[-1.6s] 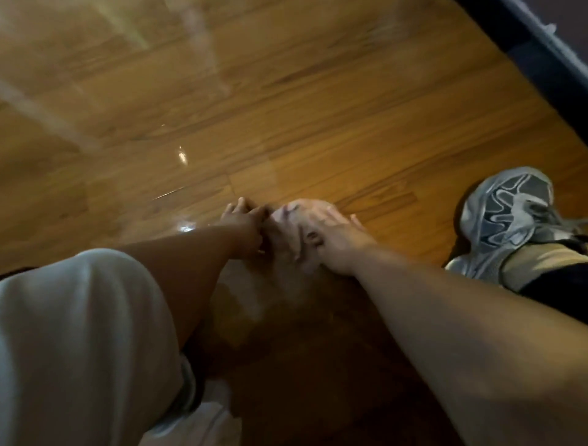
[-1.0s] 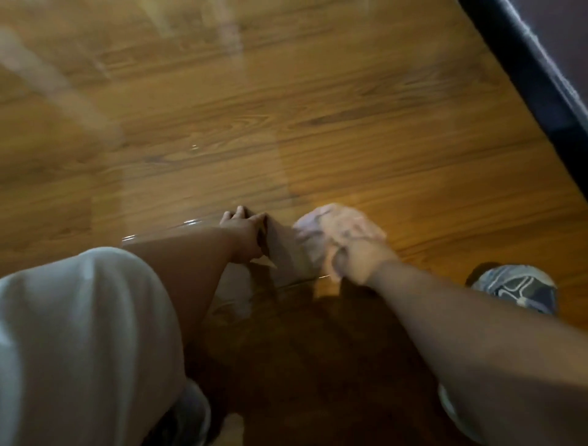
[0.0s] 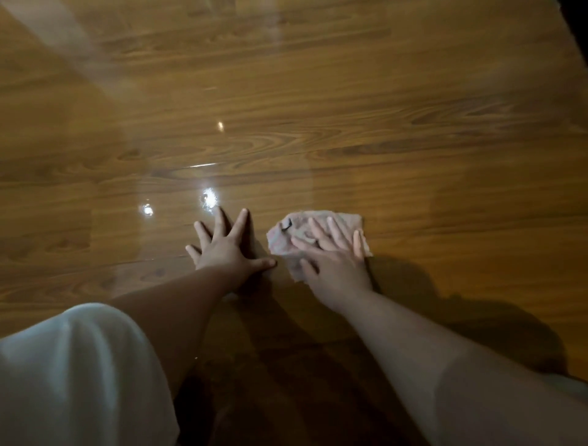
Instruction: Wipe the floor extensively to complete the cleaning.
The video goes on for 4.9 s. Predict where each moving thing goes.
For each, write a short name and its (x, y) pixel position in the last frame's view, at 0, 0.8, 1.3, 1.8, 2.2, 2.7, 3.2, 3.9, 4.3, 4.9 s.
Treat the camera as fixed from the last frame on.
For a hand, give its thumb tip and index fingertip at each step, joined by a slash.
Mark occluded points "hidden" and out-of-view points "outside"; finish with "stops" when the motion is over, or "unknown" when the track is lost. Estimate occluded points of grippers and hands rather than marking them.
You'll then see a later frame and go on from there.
pale pink cleaning cloth: (314, 239) (395, 182) (319, 230) (333, 250) (463, 197) (431, 143) (439, 120) (305, 93) (323, 67) (225, 102)
left hand: (275, 260)/(247, 206) (284, 230)/(255, 181) (282, 243)/(264, 197) (275, 262)/(264, 226) (269, 227)/(262, 196) (277, 199)/(266, 169) (257, 160)/(238, 137) (271, 145)/(247, 126) (274, 138)/(250, 116) (235, 118)/(228, 94)
right hand: (301, 255)/(289, 232) (383, 195)/(383, 163) (322, 251)/(304, 228) (335, 275)/(329, 246) (430, 207)/(451, 184) (411, 150)/(419, 129) (412, 132)/(424, 114) (298, 107)/(284, 83) (308, 82)/(304, 63) (303, 120)/(316, 99)

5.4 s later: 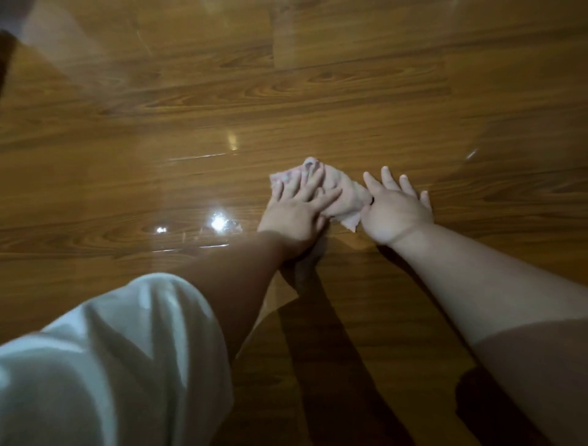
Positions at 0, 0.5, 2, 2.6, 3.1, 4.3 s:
pale pink cleaning cloth: (320, 191) (281, 208) outside (560, 429) (523, 396) outside
left hand: (325, 213)/(339, 184) (295, 228)/(287, 197) outside/(403, 379) (387, 407)/(386, 342) (423, 344)/(410, 287) (476, 321)/(477, 272)
right hand: (360, 203)/(365, 169) (417, 220)/(408, 187) outside outside/(524, 414) (504, 435)/(465, 401) outside

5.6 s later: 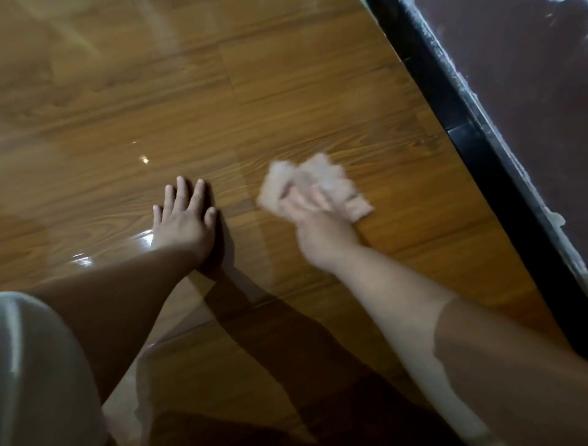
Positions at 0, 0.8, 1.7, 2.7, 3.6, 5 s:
pale pink cleaning cloth: (312, 188) (304, 125) (390, 95) (375, 151) (298, 318) (278, 125)
left hand: (210, 205)/(196, 177) (217, 190)/(191, 165) (206, 192)/(180, 167) (271, 193)/(251, 148) (267, 300)/(271, 299) (240, 126)/(243, 126)
right hand: (300, 221)/(277, 193) (301, 141)/(285, 127) (372, 120)/(372, 98) (356, 177)/(355, 142) (316, 305)/(291, 292) (271, 116)/(280, 107)

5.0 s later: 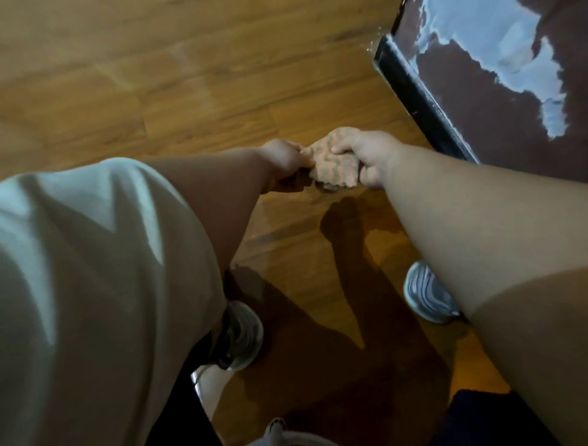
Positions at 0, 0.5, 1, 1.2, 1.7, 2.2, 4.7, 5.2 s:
pale pink cleaning cloth: (334, 163) (377, 109) (387, 102) (375, 89) (357, 61) (365, 73) (224, 139) (244, 156)
left hand: (309, 165)/(313, 165) (279, 127)/(272, 119) (273, 118)/(271, 100) (286, 118)/(283, 105) (287, 116)/(284, 103) (247, 125)/(236, 111) (238, 146)/(239, 127) (244, 173)/(255, 149)
right hand: (331, 158)/(333, 151) (373, 116)/(365, 118) (377, 110)/(386, 94) (367, 94)/(380, 79) (357, 63)/(357, 59) (363, 83)/(366, 72) (286, 143)/(278, 123) (282, 160)/(267, 139)

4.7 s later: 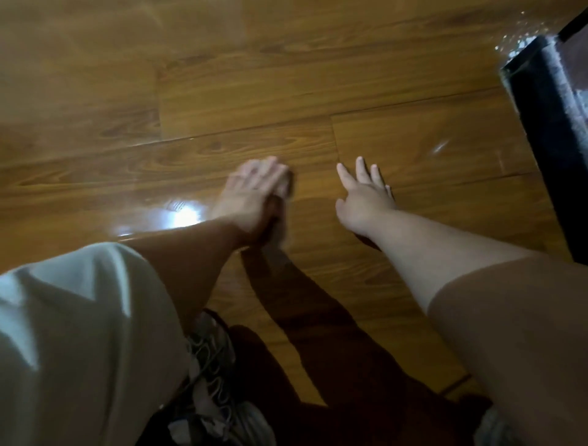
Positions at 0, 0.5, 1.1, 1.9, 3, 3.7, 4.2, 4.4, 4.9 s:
pale pink cleaning cloth: (257, 179) (281, 214) (196, 233) (163, 282) (71, 208) (66, 194) (92, 157) (14, 255) outside
left hand: (276, 193)/(283, 163) (277, 240)/(299, 205) (207, 255)/(230, 220) (159, 297)/(187, 257) (56, 209)/(64, 204) outside outside outside outside
right hand: (345, 200)/(341, 162) (335, 230)/(319, 188) (266, 249)/(258, 212) (257, 266)/(245, 228) (66, 231)/(75, 187) (70, 213)/(67, 193) (93, 172)/(90, 145) (32, 249)/(2, 244) outside

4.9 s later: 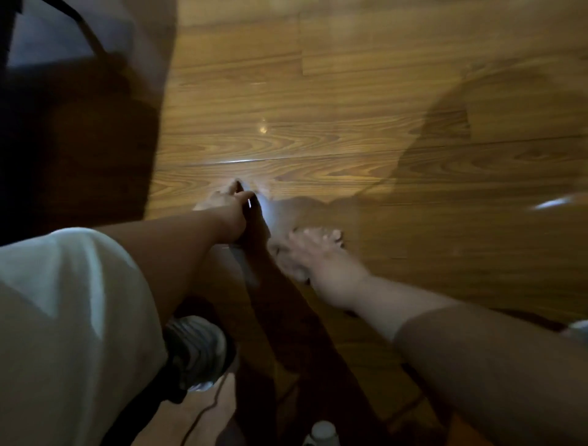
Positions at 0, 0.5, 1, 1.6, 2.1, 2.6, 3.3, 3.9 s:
pale pink cleaning cloth: (300, 253) (291, 226) (315, 178) (325, 160) (242, 208) (174, 243) (138, 242) (129, 225)
left hand: (238, 213)/(253, 186) (211, 224)/(235, 191) (203, 220)/(212, 185) (172, 241)/(171, 198) (163, 247)/(155, 203) (145, 217)/(138, 184) (123, 212)/(118, 175) (96, 183)/(77, 161)
right hand: (312, 263)/(285, 233) (296, 246)/(283, 214) (304, 189)/(319, 162) (314, 174)/(325, 156) (247, 224)/(238, 203) (181, 259)/(159, 246) (143, 251)/(127, 243) (127, 212)/(114, 201)

